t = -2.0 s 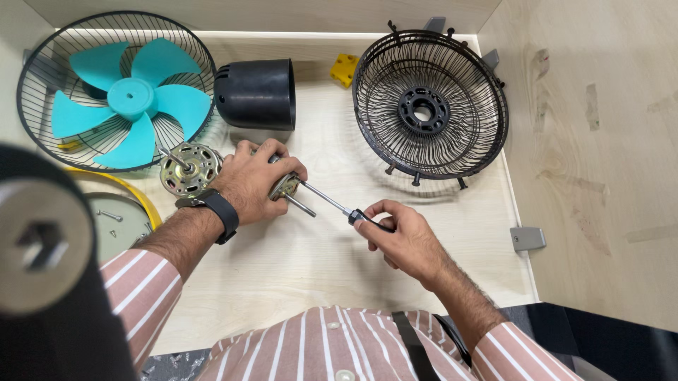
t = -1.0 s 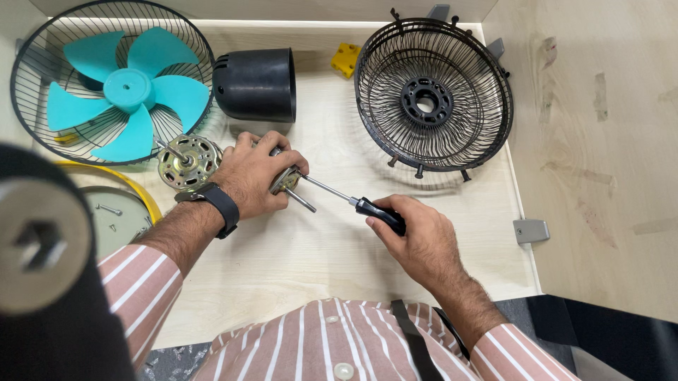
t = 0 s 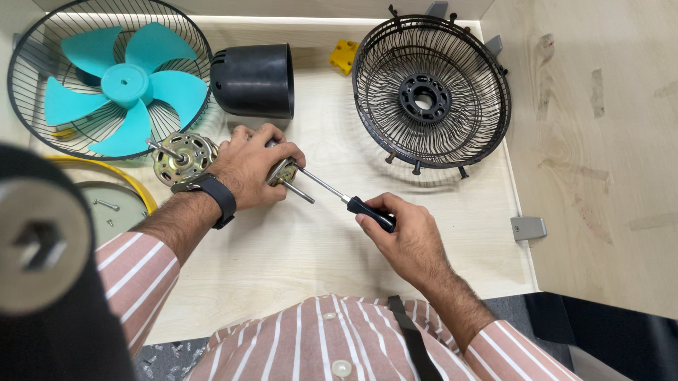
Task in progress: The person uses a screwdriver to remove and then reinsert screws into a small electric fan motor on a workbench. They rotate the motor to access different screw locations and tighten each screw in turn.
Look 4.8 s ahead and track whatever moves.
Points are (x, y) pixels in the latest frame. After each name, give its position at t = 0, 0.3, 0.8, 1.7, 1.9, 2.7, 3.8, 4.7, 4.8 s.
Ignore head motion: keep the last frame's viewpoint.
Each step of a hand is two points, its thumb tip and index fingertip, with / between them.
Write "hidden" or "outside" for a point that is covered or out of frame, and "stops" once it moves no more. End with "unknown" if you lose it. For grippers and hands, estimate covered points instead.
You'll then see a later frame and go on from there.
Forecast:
left hand: (277, 197)/(298, 167) (276, 196)/(298, 167) (275, 202)/(302, 164) (281, 200)/(302, 169) (282, 199)/(302, 168) (282, 198)/(301, 167) (272, 209)/(298, 179) stops
right hand: (363, 220)/(370, 218) (355, 217)/(363, 219) (367, 221)/(374, 206) (364, 220)/(369, 214) (369, 225)/(376, 210) (367, 221)/(375, 212) (360, 217)/(365, 222) (358, 221)/(364, 227) (353, 232)/(367, 220)

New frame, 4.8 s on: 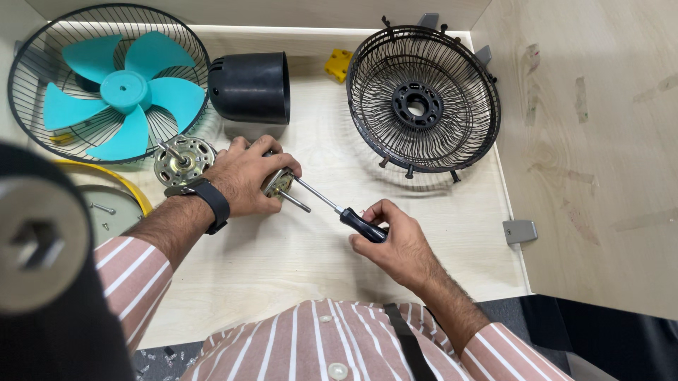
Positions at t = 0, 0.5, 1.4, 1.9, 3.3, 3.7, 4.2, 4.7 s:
right hand: (353, 236)/(366, 224) (360, 221)/(366, 224) (360, 229)/(369, 221) (358, 229)/(368, 221) (359, 223)/(365, 229) (362, 221)/(372, 220) (358, 234)/(369, 222) (358, 220)/(363, 232)

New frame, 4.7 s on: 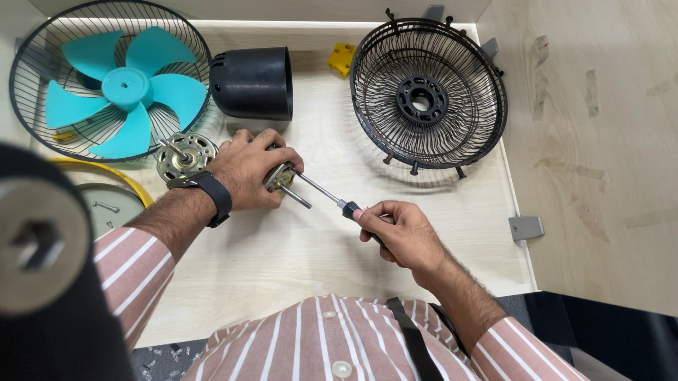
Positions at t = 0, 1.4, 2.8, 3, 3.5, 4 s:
left hand: (273, 205)/(297, 173) (274, 204)/(292, 149) (273, 202)/(288, 159) stops

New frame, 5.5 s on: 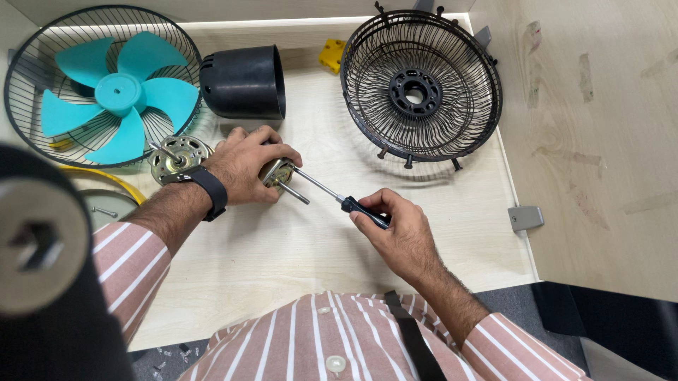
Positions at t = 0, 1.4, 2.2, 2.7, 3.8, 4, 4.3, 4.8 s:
black-handled screwdriver: (343, 201) (364, 189) (363, 184) (365, 184) (363, 184) (362, 183) (370, 191) (376, 190)
metal fan motor: (273, 171) (327, 192) (331, 196) (330, 197) (328, 196) (326, 195) (332, 194) (336, 193)
left hand: (272, 202)/(295, 166) (332, 200)/(328, 166) (337, 173)/(331, 168) (265, 187)/(273, 171) (155, 209)/(152, 203) (223, 194)/(232, 176) (308, 204)/(310, 194) (314, 200)/(313, 190)
right hand: (352, 212)/(359, 207) (359, 212)/(373, 207) (349, 212)/(368, 200) stops

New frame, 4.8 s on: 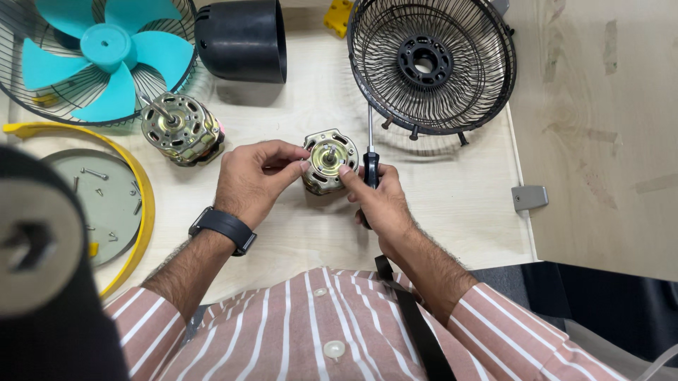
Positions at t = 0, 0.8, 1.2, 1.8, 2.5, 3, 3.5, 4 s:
black-handled screwdriver: (371, 161) (364, 165) (364, 163) (364, 160) (369, 147) (365, 147) (361, 143) (386, 109)
small metal screw: (308, 159) (302, 145) (310, 157) hidden hidden hidden hidden hidden
left hand: (305, 167)/(305, 157) (299, 149)/(300, 139) (307, 161)/(309, 153) (306, 152)/(300, 134) (316, 166)/(289, 141) (329, 177)/(314, 128) (334, 171)/(340, 132) (340, 149)/(331, 142)
right hand: (343, 169)/(363, 174) (335, 172)/(360, 181) (336, 172)/(360, 180) (338, 172)/(363, 177) (354, 161)/(376, 163) (356, 158)/(373, 161) (363, 176)/(383, 150) (378, 119)/(416, 86)

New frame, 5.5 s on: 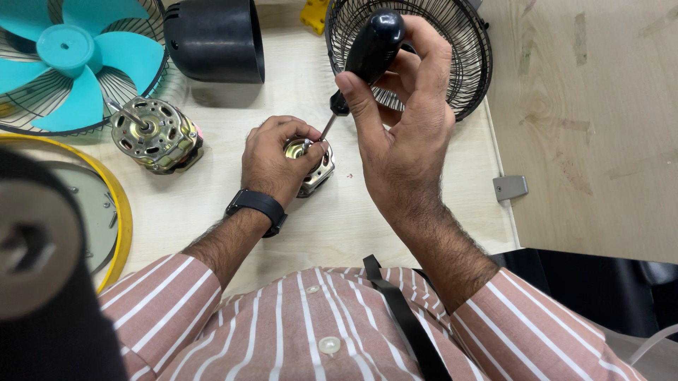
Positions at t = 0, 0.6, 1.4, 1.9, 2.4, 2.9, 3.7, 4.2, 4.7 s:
black-handled screwdriver: (347, 93) (341, 83) (333, 82) (334, 85) (333, 83) (333, 91) (334, 100) (332, 99) (324, 94)
right hand: (345, 77)/(401, 23) (358, 61)/(372, 12) (346, 44)/(347, 15) (329, 48)/(334, 14) (341, 46)/(330, 9) (333, 58)/(334, 3) (317, 78)/(339, 15) (331, 67)/(333, 10) (333, 73)/(323, 24)

